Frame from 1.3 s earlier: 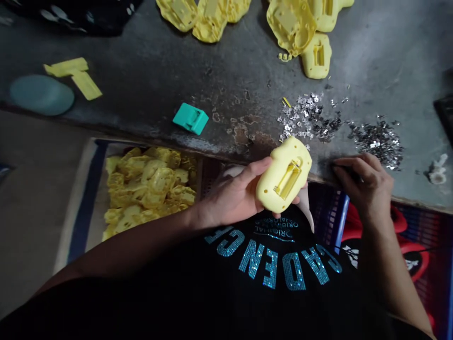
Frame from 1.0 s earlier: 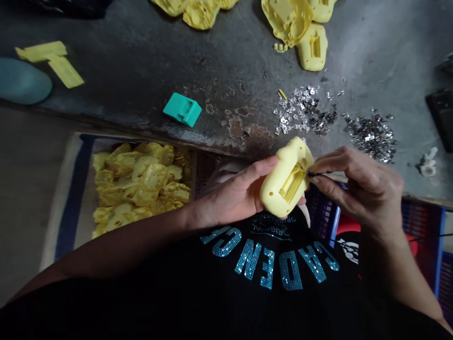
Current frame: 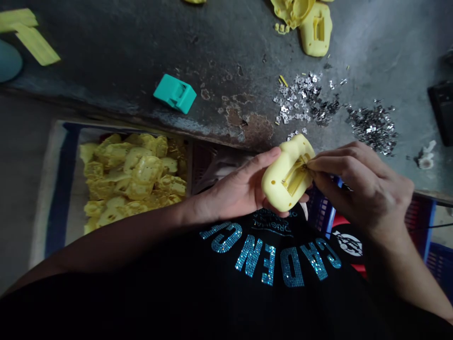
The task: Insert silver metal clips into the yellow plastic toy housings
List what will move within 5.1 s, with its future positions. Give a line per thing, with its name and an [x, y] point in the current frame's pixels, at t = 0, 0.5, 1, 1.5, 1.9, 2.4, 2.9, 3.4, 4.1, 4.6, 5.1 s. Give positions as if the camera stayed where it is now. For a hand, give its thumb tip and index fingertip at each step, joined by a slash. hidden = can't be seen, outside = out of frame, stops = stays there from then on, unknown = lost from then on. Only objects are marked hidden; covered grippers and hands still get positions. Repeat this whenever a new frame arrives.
yellow plastic toy housing: [288, 174] [291, 176] [300, 163] [308, 176] [260, 165] hidden hidden hidden hidden hidden hidden
yellow plastic toy housing: [316, 30] [316, 30] [316, 30] [316, 30] [316, 30] [312, 40] [305, 43] [306, 118] [300, 163] [296, 160] [293, 160]
left hand: [286, 147]/[314, 163] [289, 154]/[310, 164] [306, 176]/[317, 161] [291, 194]/[302, 163] [241, 182]/[247, 155] [172, 179]/[169, 159] [251, 135]/[261, 133] [292, 138]/[290, 98] [279, 132]/[303, 149] [279, 130]/[303, 153] [281, 137]/[298, 152]
right hand: [312, 174]/[300, 169] [318, 168]/[320, 155] [301, 163]/[306, 131] [310, 168]/[335, 128] [291, 140]/[290, 103] [303, 59]/[314, 52] [302, 49]/[312, 38] [275, 161]/[299, 105] [348, 149]/[344, 148] [354, 161]/[348, 160] [335, 152]/[331, 153]

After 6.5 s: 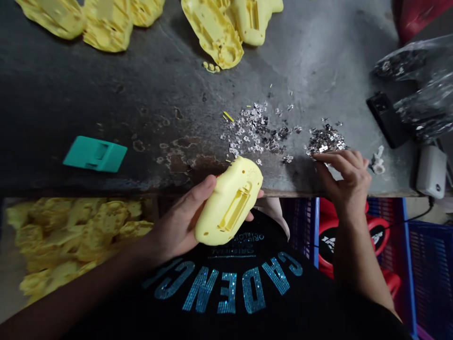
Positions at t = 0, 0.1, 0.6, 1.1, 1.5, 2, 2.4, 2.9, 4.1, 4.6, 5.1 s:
yellow plastic toy housing: [229, 202] [230, 201] [227, 204] [229, 204] [226, 203] [229, 204] [237, 206] [246, 221] [253, 225] [241, 210] [245, 251]
small silver metal clip: hidden hidden hidden hidden hidden hidden hidden [278, 197] [267, 213] [293, 211] [280, 217]
left hand: [215, 173]/[252, 180] [217, 174]/[252, 181] [215, 179]/[250, 181] [214, 175]/[251, 182] [213, 174]/[249, 181] [209, 173]/[251, 181] [215, 178]/[256, 184] [245, 186]/[279, 202] [245, 199]/[274, 198] [239, 235]/[238, 160] [165, 202]/[239, 170]
right hand: [313, 161]/[309, 160] [307, 161]/[303, 160] [299, 148]/[295, 151] [319, 145]/[314, 145] [306, 152]/[302, 154] [316, 173]/[310, 171] [309, 171]/[310, 172] [285, 204]/[278, 206] [275, 220]/[265, 224] [295, 215]/[298, 210] [275, 226]/[278, 217]

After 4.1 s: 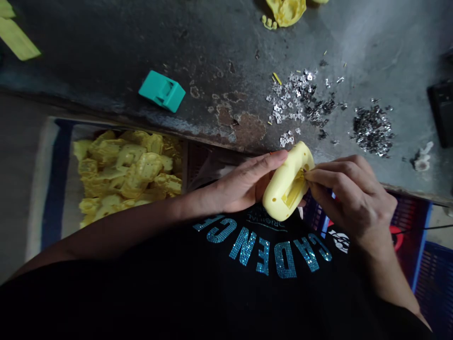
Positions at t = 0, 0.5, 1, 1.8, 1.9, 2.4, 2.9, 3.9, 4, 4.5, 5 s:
yellow plastic toy housing: [289, 181] [286, 160] [287, 193] [276, 184] [277, 185] [279, 186] [279, 186] [288, 188] [289, 191] [293, 205] [291, 186]
small silver metal clip: [304, 173] [330, 176] [326, 170] [311, 160] [312, 161] [309, 161] [310, 163] hidden hidden hidden hidden
left hand: [293, 149]/[310, 163] [285, 177]/[288, 115] [237, 124]/[284, 127] [275, 150]/[311, 167] [276, 153]/[310, 169] [282, 153]/[310, 173] [282, 152]/[312, 169] [291, 180]/[308, 164] [292, 191]/[309, 169] [298, 212]/[310, 187] unknown
right hand: [308, 183]/[304, 179] [331, 180]/[334, 177] [322, 174]/[321, 171] [315, 166]/[311, 165] [316, 168]/[309, 167] [316, 168]/[308, 167] [315, 168]/[306, 162] [304, 173]/[310, 160] [305, 174]/[312, 162] [310, 189]/[320, 178] [308, 174]/[306, 168]

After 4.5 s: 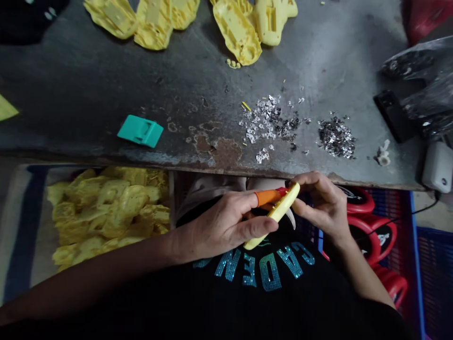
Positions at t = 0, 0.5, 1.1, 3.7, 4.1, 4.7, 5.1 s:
yellow plastic toy housing: [273, 216] [269, 199] [263, 179] [292, 198] [216, 165] [246, 189] [262, 196]
small silver metal clip: hidden hidden hidden hidden [267, 151] [257, 174] [275, 181]
right hand: [288, 199]/[295, 188] [284, 186]/[283, 179] [298, 179]/[295, 175] [293, 201]/[318, 170] [271, 150]/[273, 153] [265, 173]/[268, 176] [279, 180]/[280, 186]

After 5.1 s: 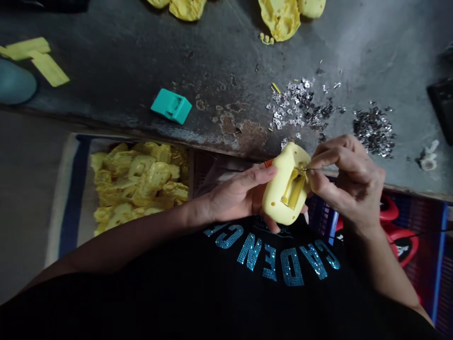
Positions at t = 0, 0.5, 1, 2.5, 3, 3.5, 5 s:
yellow plastic toy housing: [287, 184] [287, 187] [284, 186] [229, 142] hidden hidden hidden
yellow plastic toy housing: [280, 16] [280, 16] [280, 16] [280, 16] [273, 5] outside [305, 208]
left hand: [280, 164]/[309, 169] [281, 167]/[306, 175] [277, 164]/[308, 167] [241, 181]/[214, 108] [119, 173]/[161, 187] [176, 112]/[199, 109] [297, 163]/[318, 193]
right hand: [308, 170]/[309, 176] [301, 173]/[301, 174] [306, 169]/[299, 162] [270, 137]/[275, 90] [271, 32]/[291, 9] [297, 24]/[306, 19] [323, 166]/[317, 149]

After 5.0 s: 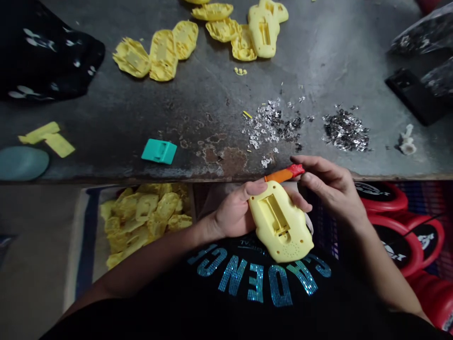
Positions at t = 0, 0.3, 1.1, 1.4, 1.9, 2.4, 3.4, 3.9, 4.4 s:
yellow plastic toy housing: [280, 222] [282, 225] [242, 203] [247, 203] [252, 210] [264, 208] [263, 218] stops
small silver metal clip: hidden hidden hidden [312, 151] [309, 151] [289, 184] [286, 188] [288, 190] hidden
left hand: [269, 181]/[298, 203] [276, 189]/[305, 198] [226, 164]/[270, 200] [225, 164]/[272, 204] [229, 188]/[275, 195] [249, 170]/[292, 183] [266, 168]/[287, 226] unknown
right hand: [298, 175]/[293, 160] [291, 178]/[290, 170] [305, 144]/[305, 146] [319, 148]/[323, 153] [315, 155]/[312, 154] [293, 192]/[289, 191] [292, 199]/[282, 194] [297, 199]/[283, 192] [302, 192]/[292, 184]

